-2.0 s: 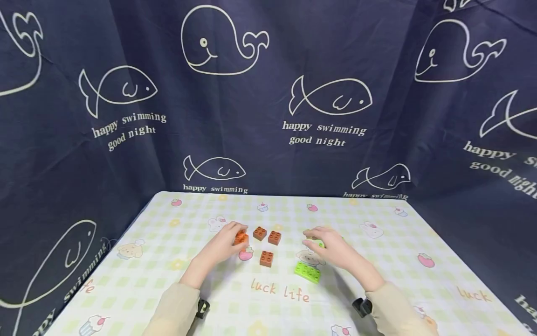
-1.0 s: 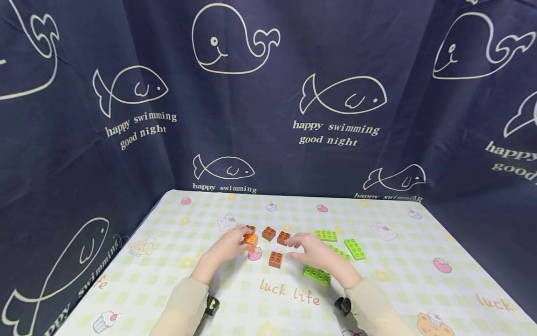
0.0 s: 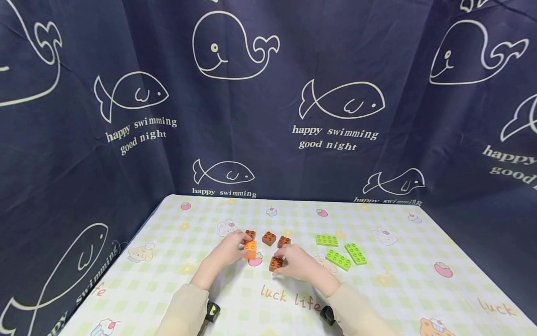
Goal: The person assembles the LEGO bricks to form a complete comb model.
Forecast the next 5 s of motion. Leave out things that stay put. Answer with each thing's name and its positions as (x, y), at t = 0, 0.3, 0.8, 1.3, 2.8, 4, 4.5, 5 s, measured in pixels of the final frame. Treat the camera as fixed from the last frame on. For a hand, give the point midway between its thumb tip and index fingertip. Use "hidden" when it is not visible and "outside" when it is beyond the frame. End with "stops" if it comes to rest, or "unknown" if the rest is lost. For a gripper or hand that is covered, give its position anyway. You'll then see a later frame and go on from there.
orange square brick: (250, 249) (250, 250) (251, 250) (254, 253) (284, 264) (298, 272) stops
brown square brick: (276, 264) (276, 264) (276, 263) (282, 257) (306, 256) (315, 253) (311, 251) (303, 255)
left hand: (255, 248) (254, 248) (255, 250) (259, 253) (289, 264) (302, 273) stops
right hand: (278, 267) (278, 267) (278, 266) (283, 259) (310, 258) (320, 253) (315, 253) (307, 257)

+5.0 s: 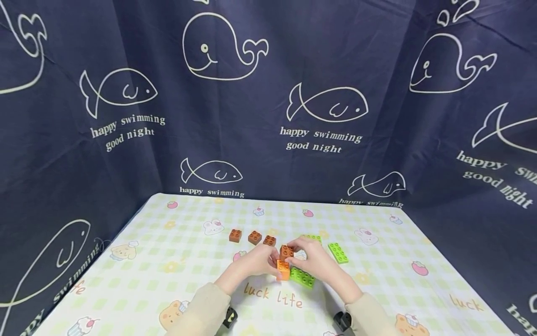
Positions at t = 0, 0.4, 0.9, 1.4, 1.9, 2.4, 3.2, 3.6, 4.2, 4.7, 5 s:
right hand: (291, 254) (289, 258) (289, 261) (288, 263) (288, 263) (287, 265) (287, 266) (287, 265) (287, 263) (292, 267) (298, 270)

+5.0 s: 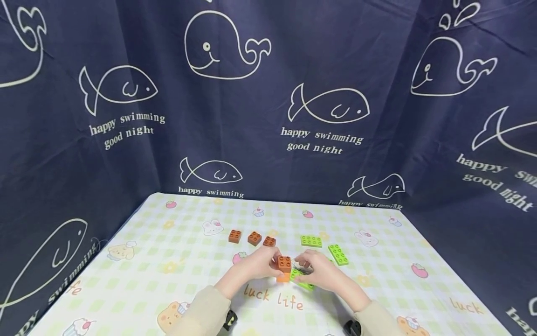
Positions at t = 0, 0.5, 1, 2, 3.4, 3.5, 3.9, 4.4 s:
lime green flat brick: (301, 279) (301, 279) (300, 277) (300, 275) (305, 260) (305, 259) (303, 255) (301, 253)
right hand: (299, 272) (303, 277) (305, 281) (304, 280) (308, 262) (308, 261) (307, 257) (304, 254)

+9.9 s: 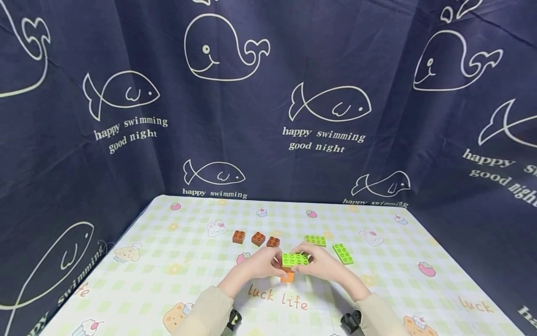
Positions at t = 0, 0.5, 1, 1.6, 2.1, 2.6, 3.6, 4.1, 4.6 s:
left hand: (290, 272) (290, 273) (291, 271) (283, 253) (286, 246) (287, 243) (284, 245) stops

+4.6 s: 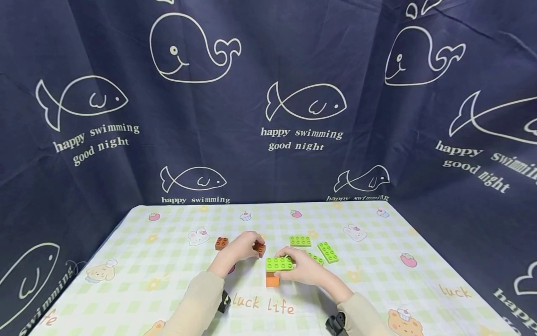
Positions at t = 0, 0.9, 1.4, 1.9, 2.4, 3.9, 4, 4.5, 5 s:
brown square brick: (259, 249) (257, 245) (254, 246) (254, 245) (254, 243) (267, 252) (268, 252) (269, 254) (270, 256)
left hand: (266, 252) (266, 247) (263, 248) (264, 247) (263, 243) (276, 253) (277, 254) (278, 256) (279, 258)

